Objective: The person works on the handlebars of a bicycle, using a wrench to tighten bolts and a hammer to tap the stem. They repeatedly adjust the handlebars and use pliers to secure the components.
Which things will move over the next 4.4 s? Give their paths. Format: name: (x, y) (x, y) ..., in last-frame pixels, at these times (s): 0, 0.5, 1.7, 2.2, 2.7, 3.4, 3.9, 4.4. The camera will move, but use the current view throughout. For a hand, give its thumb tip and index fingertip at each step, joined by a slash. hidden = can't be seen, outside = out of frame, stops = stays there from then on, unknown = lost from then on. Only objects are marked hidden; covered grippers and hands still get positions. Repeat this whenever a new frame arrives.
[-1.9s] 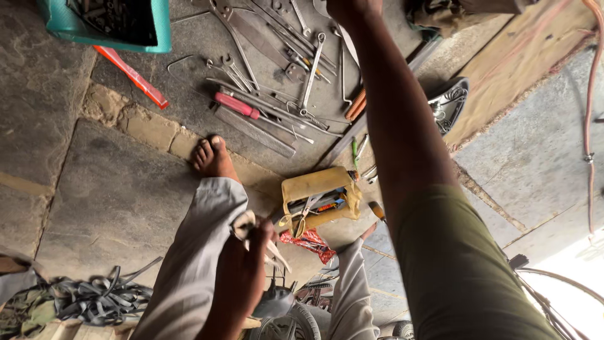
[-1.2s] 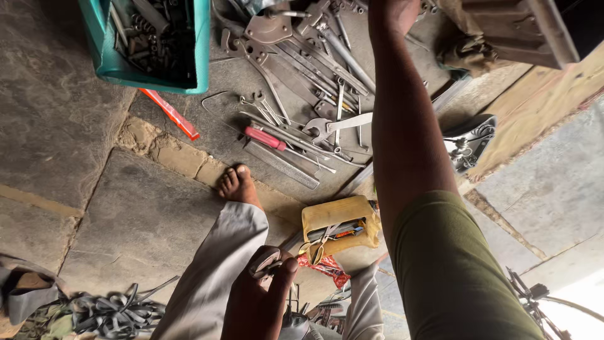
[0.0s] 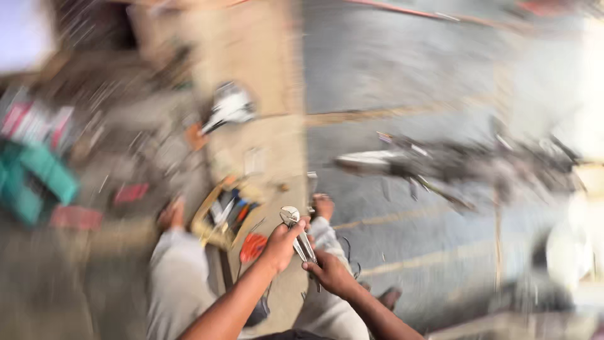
slip-joint steel pliers: (298, 234) (479, 322) outside outside outside outside outside outside
maroon bicycle with chrome handlebars: (472, 165) (472, 165) (472, 165) (472, 165) outside outside outside outside
left hand: (300, 225)/(307, 222) (453, 336)/(447, 334) outside outside outside outside outside outside
right hand: (304, 263)/(310, 262) outside outside outside outside outside outside outside

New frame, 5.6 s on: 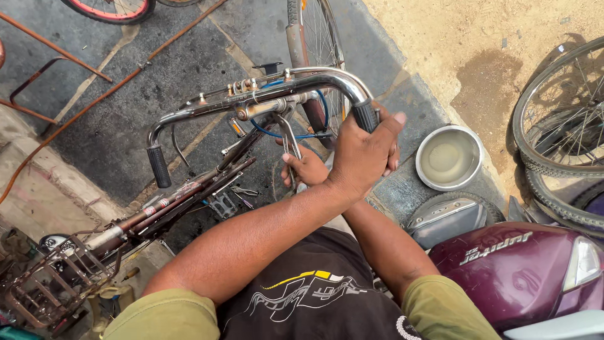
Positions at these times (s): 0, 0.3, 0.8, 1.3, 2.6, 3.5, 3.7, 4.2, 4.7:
slip-joint steel pliers: (288, 139) (301, 133) (296, 132) (280, 139) (298, 133) (291, 131) (292, 143) (310, 159) (308, 199)
maroon bicycle with chrome handlebars: (234, 153) (233, 147) (224, 160) (230, 159) (219, 165) (223, 161) (226, 169) (224, 160) (239, 133)
left hand: (399, 118)/(387, 129) (365, 185)/(353, 188) (371, 184)/(358, 192) (398, 141)/(388, 159) (390, 156)/(378, 162) (403, 130)/(390, 140) (406, 118)/(395, 136) (366, 167)/(351, 164) (294, 197)/(299, 191)
right hand: (284, 155)/(279, 142) (297, 145)/(288, 136) (287, 144)/(308, 156) (261, 148)/(269, 163) (298, 154)/(295, 149) (281, 151)/(295, 162) (281, 155)/(286, 169) (330, 169)/(321, 171) (317, 213)/(321, 211)

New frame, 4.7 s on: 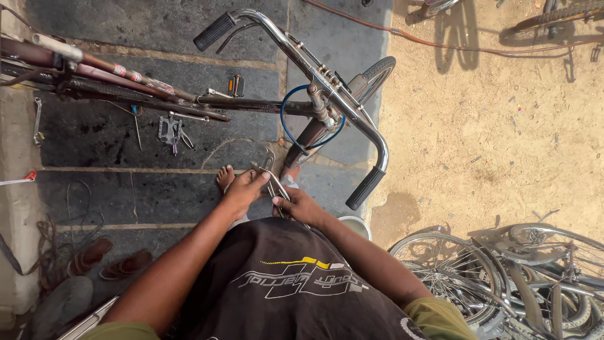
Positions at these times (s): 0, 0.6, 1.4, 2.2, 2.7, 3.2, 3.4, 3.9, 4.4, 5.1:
slip-joint steel pliers: (273, 184) (236, 192) outside outside outside outside outside outside outside outside
small amber oil bottle: hidden hidden hidden hidden hidden hidden hidden outside outside (297, 153)
left hand: (265, 174)/(269, 173) (229, 185)/(233, 182) outside outside outside outside outside outside outside outside
right hand: (273, 199)/(272, 200) (243, 206)/(247, 201) outside outside outside outside outside outside outside (300, 157)/(311, 165)

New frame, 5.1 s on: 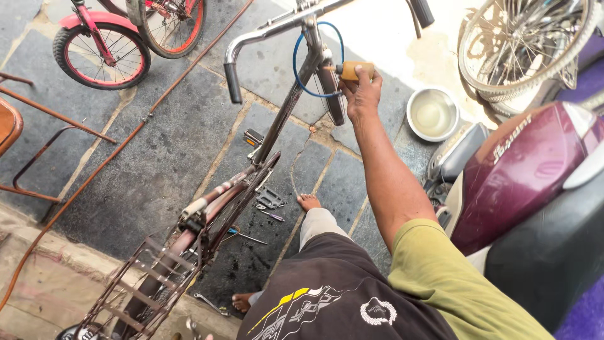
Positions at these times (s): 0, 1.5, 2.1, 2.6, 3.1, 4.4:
slip-joint steel pliers: (192, 329) (248, 307) (247, 304) (252, 305) (252, 311) outside
small amber oil bottle: (354, 71) (348, 23) (346, 22) (344, 19) (346, 28) outside
left hand: (222, 312)/(221, 331) (263, 302)/(266, 322) (261, 301)/(265, 320) (267, 305)/(271, 324) (267, 309)/(271, 327) outside
right hand: (361, 64)/(370, 64) (343, 25)/(362, 12) (341, 21)/(361, 10) (337, 21)/(356, 4) (342, 25)/(359, 16) outside

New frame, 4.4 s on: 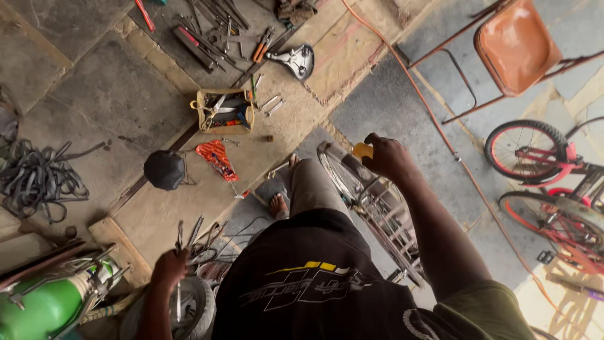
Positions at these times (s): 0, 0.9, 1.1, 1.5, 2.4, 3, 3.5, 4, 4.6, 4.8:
slip-joint steel pliers: (184, 246) (218, 124) (221, 125) (103, 63) (162, 35) (181, 14) outside (375, 183) outside outside
steel hammer: hidden hidden hidden hidden (233, 15) (250, 57) (232, 203) (191, 214) outside outside
left hand: (189, 247)/(187, 263) (232, 124)/(234, 135) (225, 124)/(224, 137) (110, 59)/(107, 79) (161, 31)/(159, 40) (186, 15)/(178, 23) outside (367, 183)/(366, 173) outside outside
right hand: (364, 159)/(367, 142) outside outside outside (241, 25)/(244, 22) (249, 69)/(253, 69) (214, 197)/(214, 202) (199, 212)/(197, 210) outside outside

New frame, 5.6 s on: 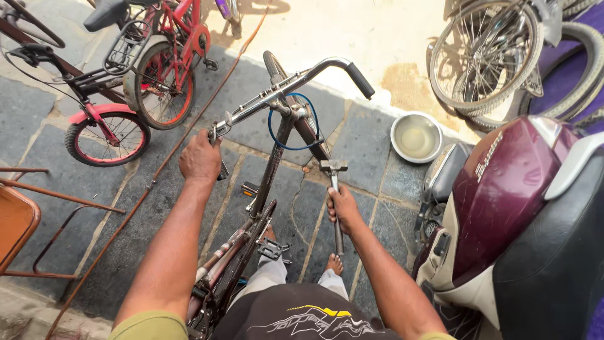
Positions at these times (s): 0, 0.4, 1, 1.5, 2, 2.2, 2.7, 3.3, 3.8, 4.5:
slip-joint steel pliers: (216, 133) (218, 140) (225, 153) (232, 161) (242, 166) (239, 167) (226, 159) (213, 152) (214, 149) (216, 154)
maroon bicycle with chrome handlebars: (260, 203) (256, 217) (259, 217) (261, 208) (264, 207) (263, 213) (259, 209) (258, 209) (259, 212) (259, 213)
steel hammer: (335, 194) (348, 143) (380, 151) (348, 159) (288, 155) (355, 150) (335, 126) (342, 106) (312, 147) (295, 186)
left hand: (221, 139)/(206, 137) (221, 149)/(212, 147) (230, 160)/(216, 150) (242, 166)/(232, 163) (253, 171)/(242, 167) (248, 172)/(240, 171) (235, 165)/(228, 164) (220, 157)/(212, 151) (218, 155)/(210, 150) (217, 159)/(207, 151)
right hand: (331, 190)/(332, 194) (347, 137)/(348, 136) (380, 145)/(380, 148) (345, 151)/(350, 151) (280, 149)/(284, 148) (352, 141)/(354, 144) (329, 120)/(335, 121) (332, 104)/(337, 106) (304, 147)/(306, 146) (286, 190)/(285, 180)

